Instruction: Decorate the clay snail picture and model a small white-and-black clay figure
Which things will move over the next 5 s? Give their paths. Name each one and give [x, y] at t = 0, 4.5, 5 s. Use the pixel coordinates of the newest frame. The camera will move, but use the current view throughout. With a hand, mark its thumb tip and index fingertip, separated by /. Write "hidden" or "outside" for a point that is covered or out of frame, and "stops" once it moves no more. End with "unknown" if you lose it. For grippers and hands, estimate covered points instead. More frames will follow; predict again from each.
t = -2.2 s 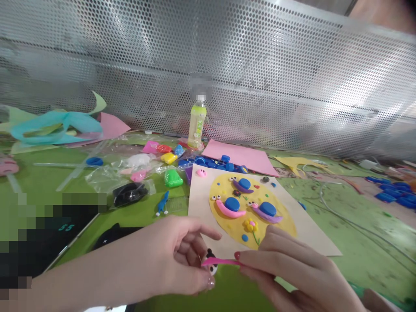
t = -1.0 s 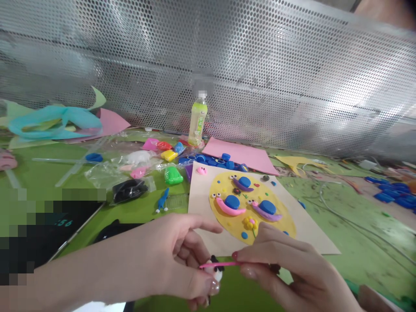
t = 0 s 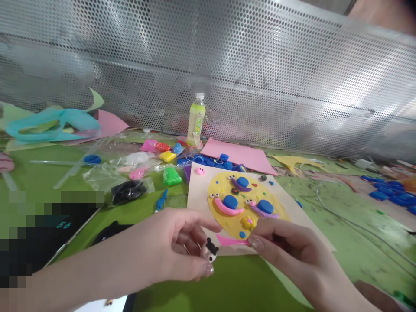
small white-and-black clay figure: [209, 250] [214, 255] [215, 260]
pink plastic sculpting tool: [235, 242] [284, 259] [252, 249]
left hand: [216, 267]/[222, 233] [221, 266]/[214, 254] [222, 276]/[219, 259]
right hand: [249, 235]/[254, 255] [299, 245]/[283, 247] [263, 227]/[258, 248]

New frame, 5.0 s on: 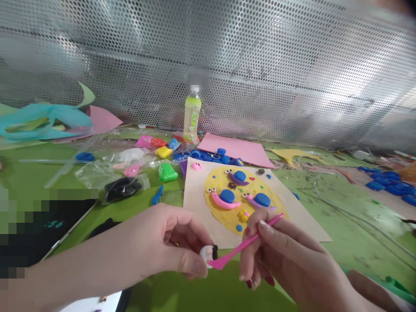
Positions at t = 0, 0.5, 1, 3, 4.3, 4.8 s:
small white-and-black clay figure: [208, 255] [208, 255] [209, 256] [201, 248] [193, 251] [193, 251]
pink plastic sculpting tool: [246, 243] [244, 242] [243, 244] [280, 247] [225, 233] [224, 233]
black clay in clear bag: [122, 188] [122, 188] [122, 188] [122, 188] [136, 177] [212, 236]
left hand: [215, 271]/[212, 253] [214, 273]/[212, 256] [215, 274]/[213, 256] [205, 254]/[202, 249] [149, 185]/[146, 174] [194, 228]/[211, 219]
right hand: [257, 221]/[252, 241] [256, 219]/[251, 239] [253, 219]/[247, 239] [278, 244]/[258, 255] [235, 239]/[223, 219] [229, 238]/[220, 241]

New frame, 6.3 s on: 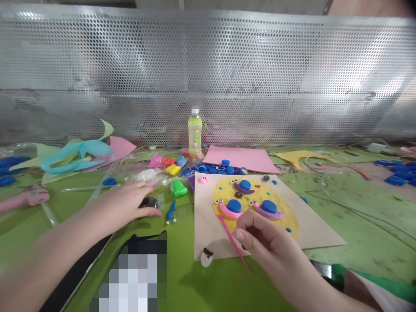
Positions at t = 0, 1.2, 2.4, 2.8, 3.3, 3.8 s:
small white-and-black clay figure: [206, 257] [211, 242] [224, 257] [223, 259] [222, 257] [224, 256]
right hand: [235, 226]/[242, 243] [225, 227]/[236, 244] [226, 280]/[229, 274] [226, 277]/[225, 268] [227, 277]/[228, 264] [225, 270]/[238, 266]

